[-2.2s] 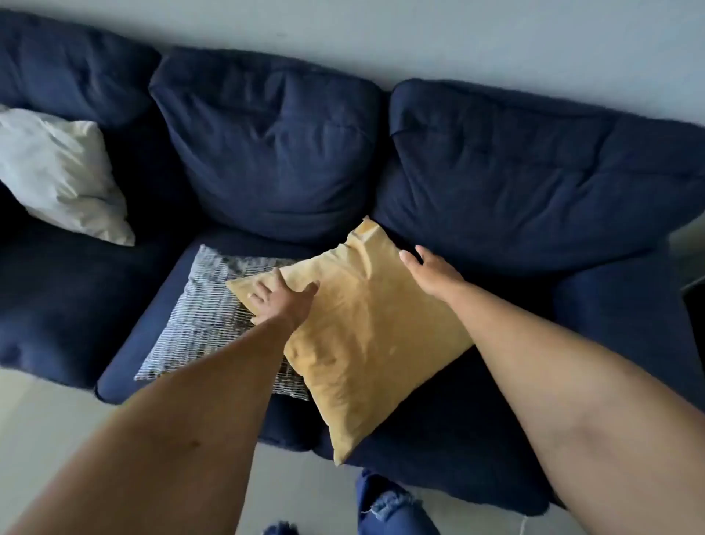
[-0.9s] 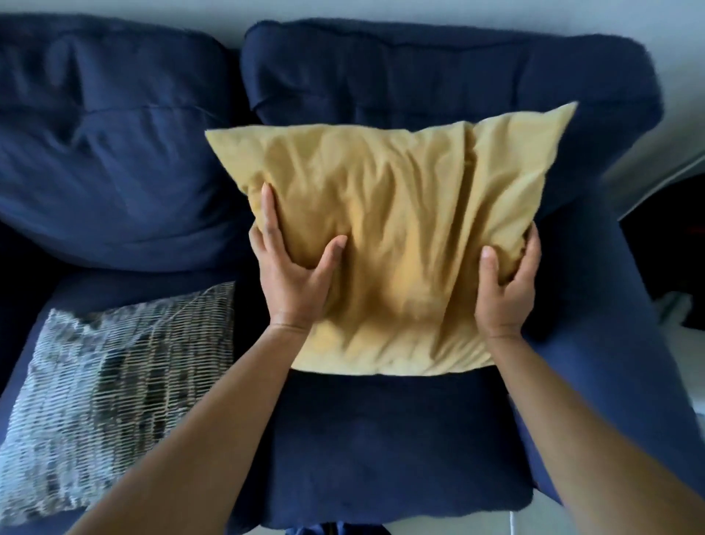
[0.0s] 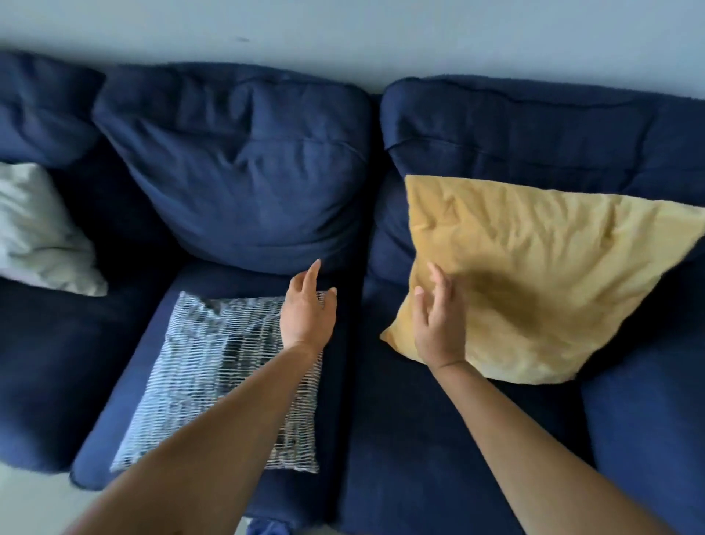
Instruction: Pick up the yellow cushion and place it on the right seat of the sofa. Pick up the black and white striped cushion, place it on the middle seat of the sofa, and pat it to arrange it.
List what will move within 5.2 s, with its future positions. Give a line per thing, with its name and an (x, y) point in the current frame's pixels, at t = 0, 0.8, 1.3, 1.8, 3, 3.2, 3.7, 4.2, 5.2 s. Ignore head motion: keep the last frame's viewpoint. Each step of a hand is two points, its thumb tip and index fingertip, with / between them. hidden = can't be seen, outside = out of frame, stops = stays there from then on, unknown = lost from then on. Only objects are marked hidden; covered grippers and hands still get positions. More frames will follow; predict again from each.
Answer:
black and white striped cushion: (231, 377) (233, 383) (218, 254) (231, 253) (226, 230) (233, 227) (233, 229) (240, 228) (229, 229)
left hand: (331, 287)/(314, 260) (196, 328)/(174, 311) (176, 247)/(151, 216) (170, 190)/(178, 197) (212, 212)/(207, 185) (200, 198)/(192, 171) (191, 196)/(176, 168) (230, 254)/(215, 215) (176, 194)/(163, 166)
right hand: (421, 289)/(433, 265) (279, 321)/(322, 319) (271, 255)/(307, 237) (314, 205)/(333, 211) (243, 217)/(241, 187) (286, 201)/(304, 176) (276, 233)/(285, 203) (278, 231)/(288, 205) (272, 205)/(284, 174)

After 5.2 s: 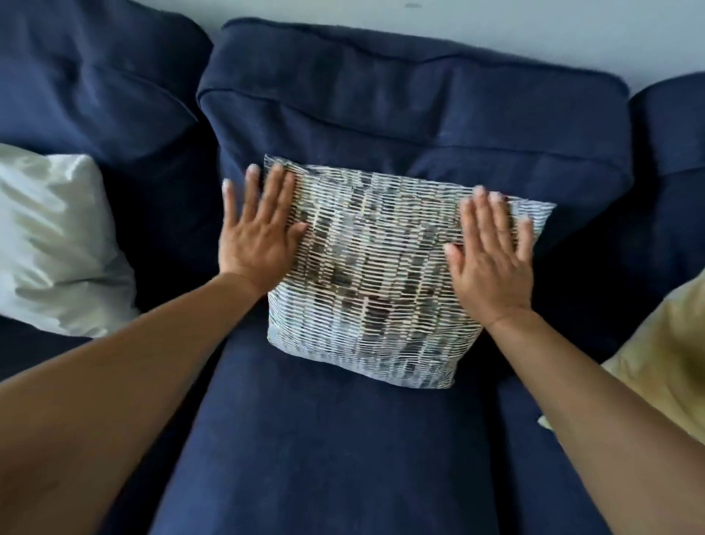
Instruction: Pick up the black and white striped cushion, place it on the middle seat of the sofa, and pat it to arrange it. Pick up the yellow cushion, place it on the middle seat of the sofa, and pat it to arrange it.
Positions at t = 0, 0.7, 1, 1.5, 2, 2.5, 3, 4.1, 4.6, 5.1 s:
yellow cushion: (672, 353) (672, 353) (672, 353) (672, 353) (672, 353) (672, 353) (672, 353) (682, 344) (683, 333) (654, 319)
left hand: (302, 218)/(284, 175) (333, 222)/(312, 169) (337, 263)/(321, 204) (350, 307)/(328, 224) (349, 318)/(334, 249) (646, 434)/(617, 356) outside outside outside outside
right hand: (451, 244)/(475, 199) (441, 239)/(473, 191) (424, 275)/(447, 224) (384, 318)/(418, 243) (460, 331)/(490, 272) outside outside outside outside outside

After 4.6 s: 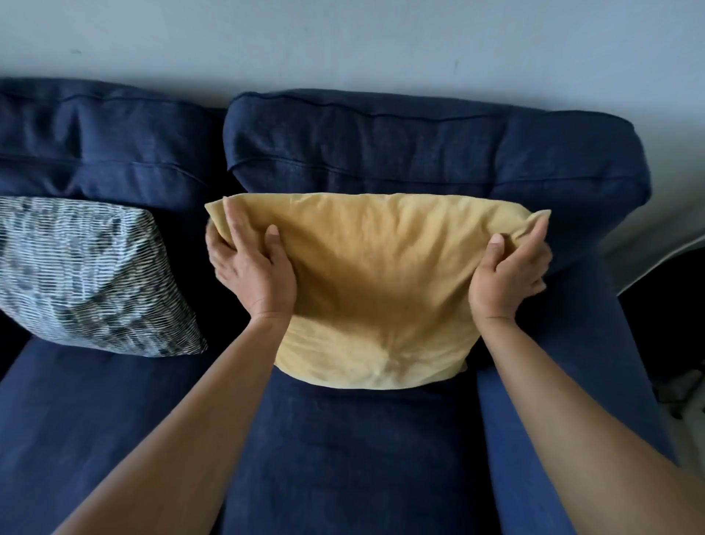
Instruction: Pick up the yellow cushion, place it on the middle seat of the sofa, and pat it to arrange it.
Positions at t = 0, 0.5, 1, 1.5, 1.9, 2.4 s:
yellow cushion: (380, 287) (383, 278) (378, 271) (380, 263) (378, 264) (377, 274)
left hand: (269, 227)/(224, 202) (348, 248)/(340, 214) (341, 241)/(338, 207) (340, 299)/(336, 264) (341, 300)/(336, 265) (396, 265)/(392, 223)
right hand: (503, 238)/(552, 220) (430, 242)/(445, 210) (407, 286)/(420, 252) (431, 292)/(447, 260) (360, 265)/(366, 226) (440, 260)/(462, 227)

